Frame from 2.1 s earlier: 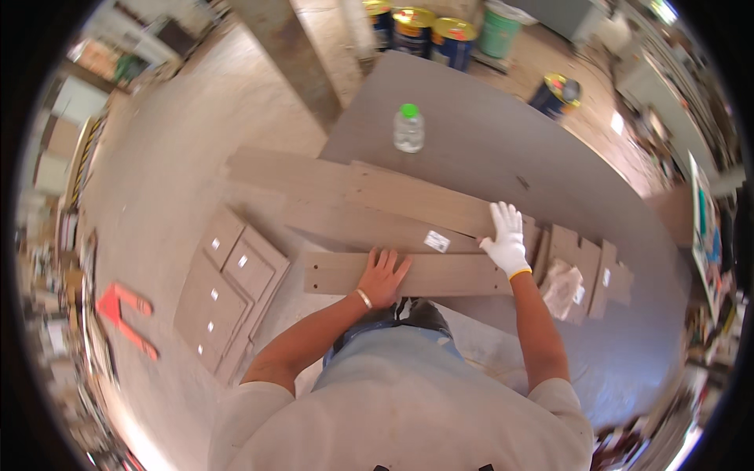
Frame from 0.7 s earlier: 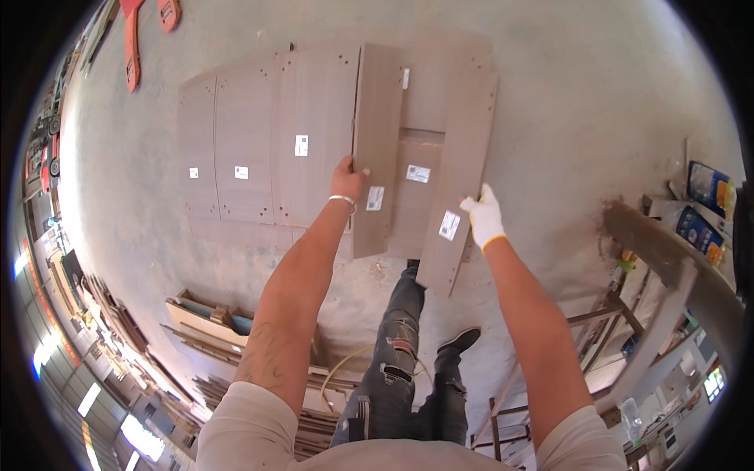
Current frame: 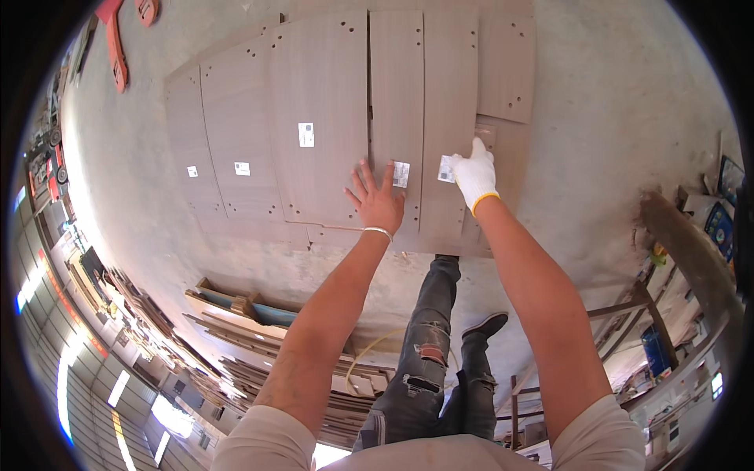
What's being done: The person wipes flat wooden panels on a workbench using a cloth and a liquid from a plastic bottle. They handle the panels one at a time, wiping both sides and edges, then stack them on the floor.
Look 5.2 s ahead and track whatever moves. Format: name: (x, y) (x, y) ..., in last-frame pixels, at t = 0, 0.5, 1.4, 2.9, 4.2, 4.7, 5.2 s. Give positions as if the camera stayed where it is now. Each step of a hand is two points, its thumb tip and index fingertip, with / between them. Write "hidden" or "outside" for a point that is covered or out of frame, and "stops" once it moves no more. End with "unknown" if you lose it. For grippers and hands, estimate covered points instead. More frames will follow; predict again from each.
narrow brown wooden panel with label: (396, 124) (380, 114) hidden hidden hidden hidden hidden
narrow brown wooden panel with label: (449, 124) (431, 113) hidden hidden hidden hidden hidden
beige wiping cloth: outside outside outside outside outside outside (565, 468)
left hand: (397, 194)/(386, 159) (396, 216)/(385, 178) (486, 401)/(493, 391) (630, 409)/(641, 405) (629, 404)/(644, 393) (574, 430)/(591, 427) unknown
right hand: (454, 157)/(478, 137) (462, 244)/(474, 216) (524, 460)/(532, 457) (573, 462)/(579, 449) (533, 467)/(540, 458) (569, 451)/(569, 452) (559, 452)/(565, 451)

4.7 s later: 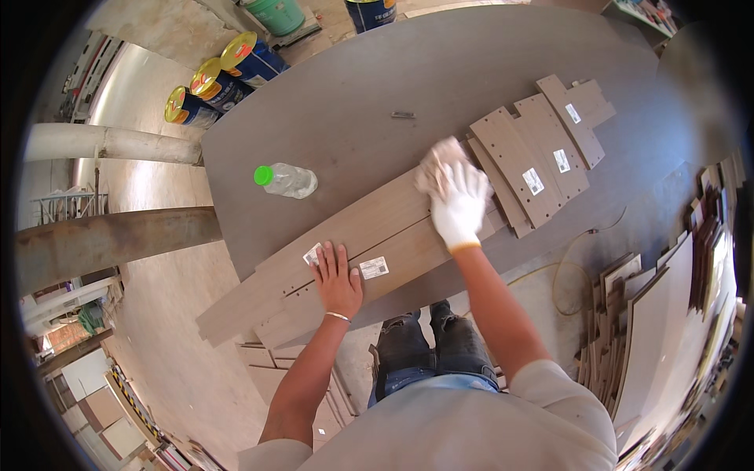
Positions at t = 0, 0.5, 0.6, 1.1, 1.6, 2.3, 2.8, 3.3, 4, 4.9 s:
beige wiping cloth: (449, 174) (419, 227) (472, 193) (483, 218) (277, 269) (272, 256) (323, 310) (318, 310) (394, 291) (439, 188)
right hand: (436, 186)/(444, 175) (413, 246)/(408, 231) (443, 218)/(450, 196) (466, 233)/(474, 212) (286, 290)/(269, 282) (283, 269)/(269, 266) (330, 316)/(323, 322) (329, 307)/(321, 312) (382, 315)/(373, 302) (421, 213)/(418, 200)

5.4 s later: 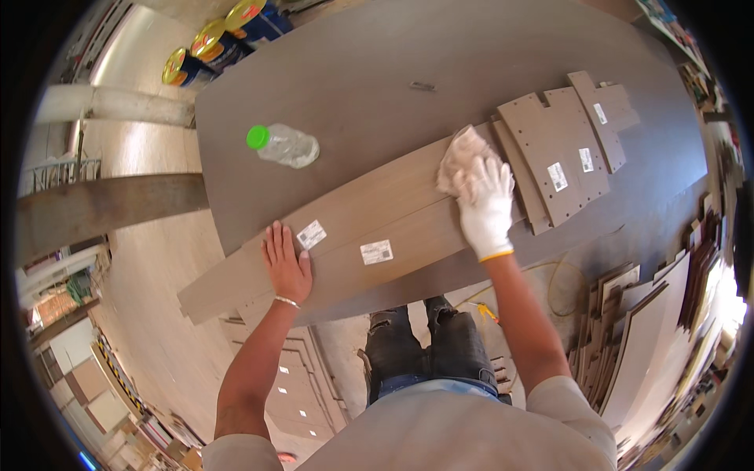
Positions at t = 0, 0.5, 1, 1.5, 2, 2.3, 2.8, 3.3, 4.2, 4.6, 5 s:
beige wiping cloth: (469, 165) (462, 190) (457, 199) (393, 224) (382, 241) (396, 230) (420, 212) (317, 225) (304, 218) stops
small metal scraper blade: hidden hidden hidden (613, 85) (593, 72) (553, 82) (420, 133) (247, 238) stops
left hand: (302, 252)/(285, 226) (290, 240)/(273, 218) (317, 235)/(307, 208) (587, 80)/(589, 79) (581, 74)/(574, 67) (576, 68)/(568, 62) (366, 241)/(363, 229) (252, 233)/(251, 238) (255, 226)/(254, 233) stops
right hand: (468, 178)/(470, 173) (440, 208)/(447, 192) (436, 219)/(445, 198) (394, 253)/(389, 221) (378, 249)/(372, 217) (409, 254)/(400, 226) (415, 240)/(413, 223) (326, 245)/(314, 225) (308, 233)/(297, 215) stops

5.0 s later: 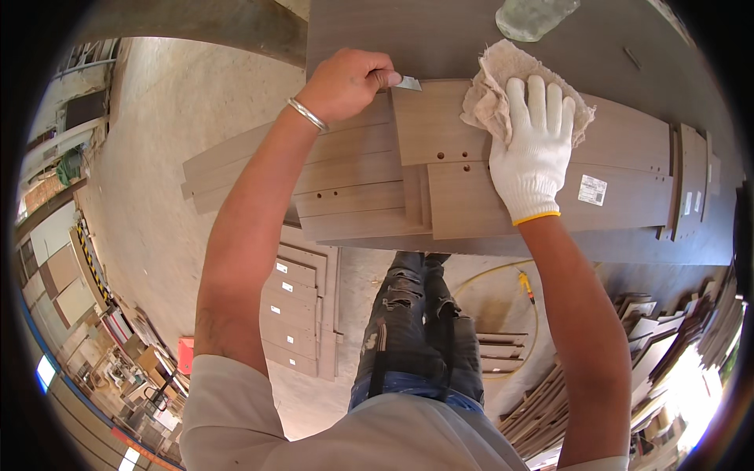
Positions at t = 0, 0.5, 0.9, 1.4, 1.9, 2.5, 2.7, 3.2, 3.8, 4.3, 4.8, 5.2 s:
small metal scraper blade: (406, 82) (409, 82) (408, 81) (407, 82) (393, 73) (399, 79) (400, 79) (401, 82) (404, 83) (404, 99) (400, 79) (405, 83)
left hand: (394, 75)/(384, 82) (396, 76)/(388, 84) (394, 77)/(386, 83) (391, 78)/(382, 87) (369, 73)/(373, 81) (373, 75)/(375, 79) (376, 75)/(378, 80) (378, 77)/(378, 81) (376, 82)/(381, 87) (374, 102)/(380, 106) (378, 77)/(378, 80) (378, 78)/(383, 82)

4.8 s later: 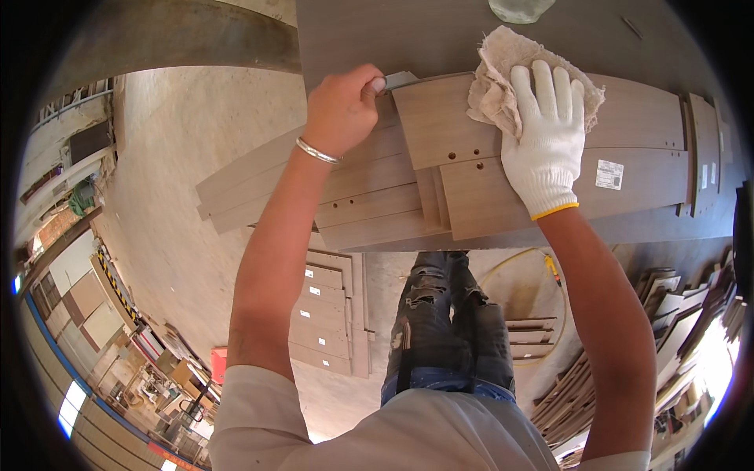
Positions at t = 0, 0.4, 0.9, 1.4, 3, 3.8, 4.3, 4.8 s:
small metal scraper blade: (399, 80) (405, 84) (410, 85) (414, 90) (381, 102) (408, 87) (406, 98) (406, 95)
left hand: (377, 80)/(377, 83) (377, 80)/(384, 84) (378, 78)/(388, 78) (376, 81)/(389, 82) (363, 99)/(365, 102) (374, 87)/(385, 87) (373, 105)/(384, 106) (371, 98)/(382, 97)

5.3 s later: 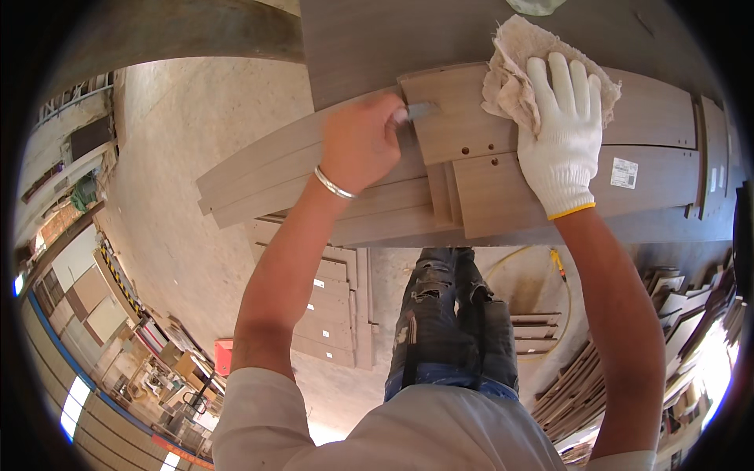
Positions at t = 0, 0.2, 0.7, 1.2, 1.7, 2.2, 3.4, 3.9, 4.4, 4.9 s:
small metal scraper blade: (419, 111) (393, 99) (342, 21) (414, 61) (420, 70) (438, 93) (407, 78) (389, 58) (413, 86) (427, 86)
left hand: (388, 115)/(396, 115) (398, 111)/(391, 114) (368, 47)/(367, 44) (419, 81)/(416, 87) (404, 64)/(403, 70) (419, 68)/(417, 75) (385, 74)/(379, 77) (393, 79)/(388, 81) (401, 91)/(407, 84) (404, 100)/(410, 90)

